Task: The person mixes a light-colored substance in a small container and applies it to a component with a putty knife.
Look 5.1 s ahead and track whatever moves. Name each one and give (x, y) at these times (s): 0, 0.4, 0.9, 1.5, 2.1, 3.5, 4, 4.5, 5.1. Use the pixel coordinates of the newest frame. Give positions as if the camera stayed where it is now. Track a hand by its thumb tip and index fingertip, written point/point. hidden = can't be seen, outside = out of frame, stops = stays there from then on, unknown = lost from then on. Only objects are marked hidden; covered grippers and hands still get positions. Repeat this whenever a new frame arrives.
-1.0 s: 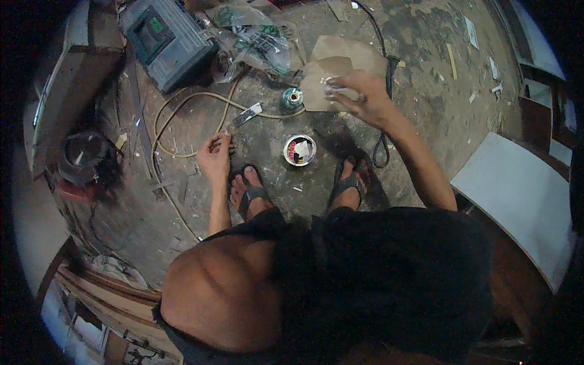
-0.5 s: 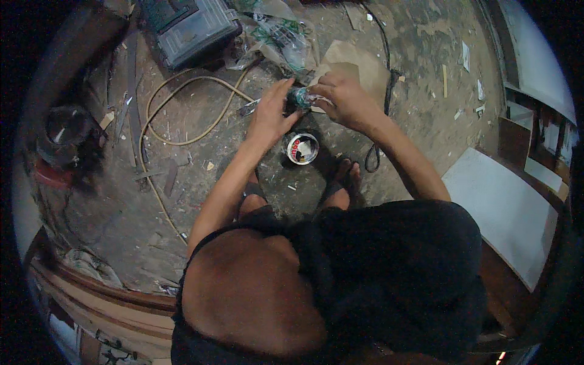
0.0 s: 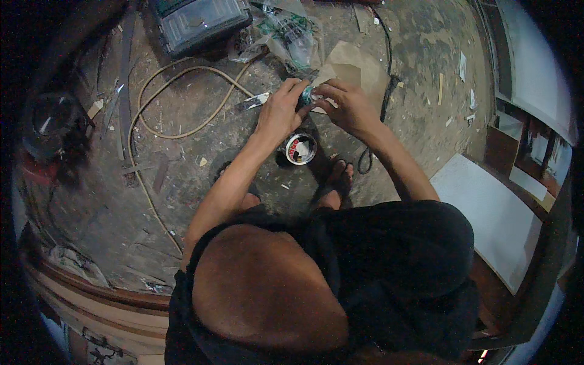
right hand: (320, 103)/(315, 92) (319, 108)/(315, 96) (323, 114)/(321, 92) (326, 111)/(323, 98) (322, 124)/(335, 99) unknown

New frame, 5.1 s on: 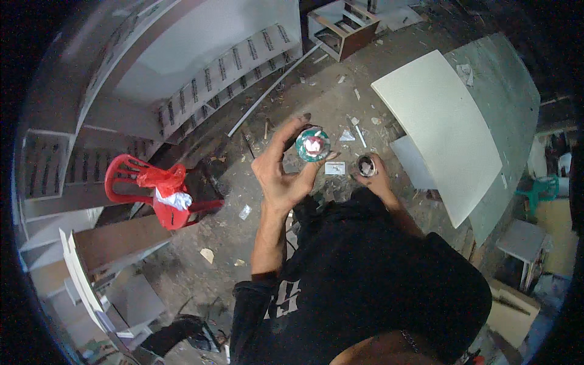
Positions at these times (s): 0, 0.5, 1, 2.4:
small green bottle with white-smeared top: (313, 145) (256, 110) (284, 30) outside
small round container with red, black and white lid: (366, 167) (330, 138) (325, 83) outside
left hand: (325, 153)/(298, 115) (267, 116)/(241, 82) (304, 26)/(293, 18) outside
right hand: (356, 175)/(367, 156) (322, 147)/(335, 127) (318, 95)/(330, 77) (353, 4)/outside

